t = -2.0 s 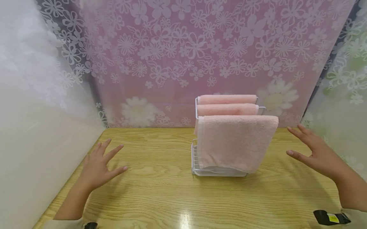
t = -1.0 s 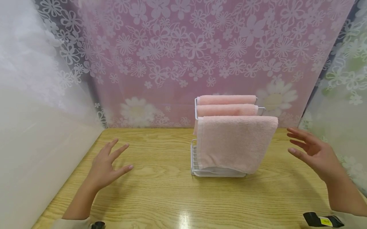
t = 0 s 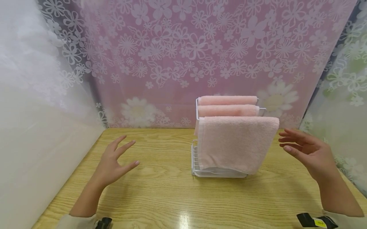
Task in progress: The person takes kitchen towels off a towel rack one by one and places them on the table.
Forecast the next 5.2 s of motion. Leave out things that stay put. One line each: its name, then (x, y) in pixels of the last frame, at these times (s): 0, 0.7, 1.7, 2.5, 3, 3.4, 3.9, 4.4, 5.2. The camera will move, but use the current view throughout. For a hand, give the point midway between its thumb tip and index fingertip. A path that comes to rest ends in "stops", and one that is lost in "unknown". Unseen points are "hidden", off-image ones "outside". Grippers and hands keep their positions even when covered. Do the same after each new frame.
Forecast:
left hand: (141, 152) (149, 145) (156, 142) (164, 138) unknown
right hand: (288, 139) (282, 138) (278, 133) (280, 128) (280, 127) (279, 126) (278, 125) stops

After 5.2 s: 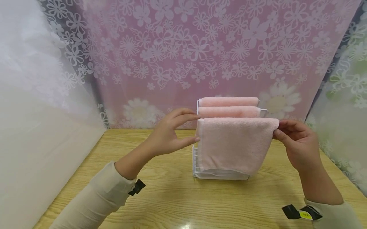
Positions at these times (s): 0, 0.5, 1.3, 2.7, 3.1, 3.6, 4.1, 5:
pink kitchen towel: (236, 144) (236, 144) (236, 145) (230, 145) stops
left hand: (204, 128) (208, 125) (220, 122) (232, 122) (228, 122) (230, 122) (242, 123) (243, 125)

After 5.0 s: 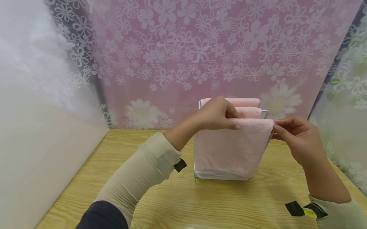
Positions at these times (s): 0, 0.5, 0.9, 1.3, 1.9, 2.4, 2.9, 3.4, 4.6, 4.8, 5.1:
pink kitchen towel: (231, 146) (232, 140) (232, 139) (231, 140) (230, 141) (228, 141) (223, 145) (219, 146) (214, 144) (213, 145) (210, 145)
left hand: (243, 125) (242, 117) (241, 116) (239, 118) (237, 118) (233, 119) (225, 123) (220, 127) (206, 131) (204, 132) (202, 134)

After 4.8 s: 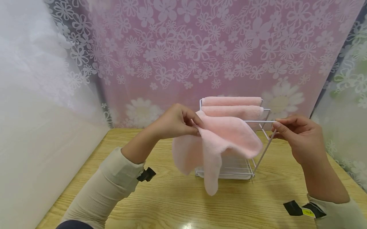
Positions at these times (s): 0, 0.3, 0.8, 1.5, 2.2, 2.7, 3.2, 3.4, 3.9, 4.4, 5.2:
pink kitchen towel: (214, 144) (211, 144) (205, 145) (199, 145) (192, 144) (185, 146) (173, 153) (169, 150) (167, 152) (162, 160) (169, 155)
left hand: (205, 132) (203, 133) (197, 134) (192, 134) (186, 133) (180, 134) (175, 132) (173, 132) (172, 134) (170, 141) (178, 132)

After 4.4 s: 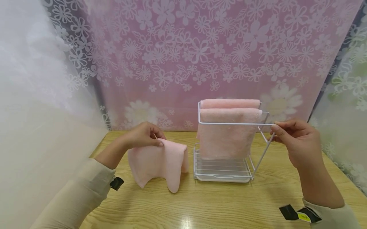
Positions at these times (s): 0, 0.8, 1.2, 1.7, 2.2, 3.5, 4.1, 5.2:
pink kitchen towel: (160, 163) (167, 157) (168, 153) (169, 150) (172, 150) stops
left hand: (168, 144) (176, 135) (177, 131) (177, 130) (179, 130) (180, 131) (177, 133) (180, 134)

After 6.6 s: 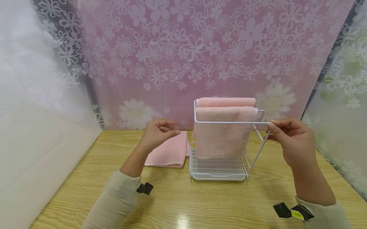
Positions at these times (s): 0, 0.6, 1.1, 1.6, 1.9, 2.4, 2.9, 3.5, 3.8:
left hand: (183, 128) (186, 121) (191, 117) (199, 115) (201, 113) (206, 111) (212, 109) (222, 112) (225, 112)

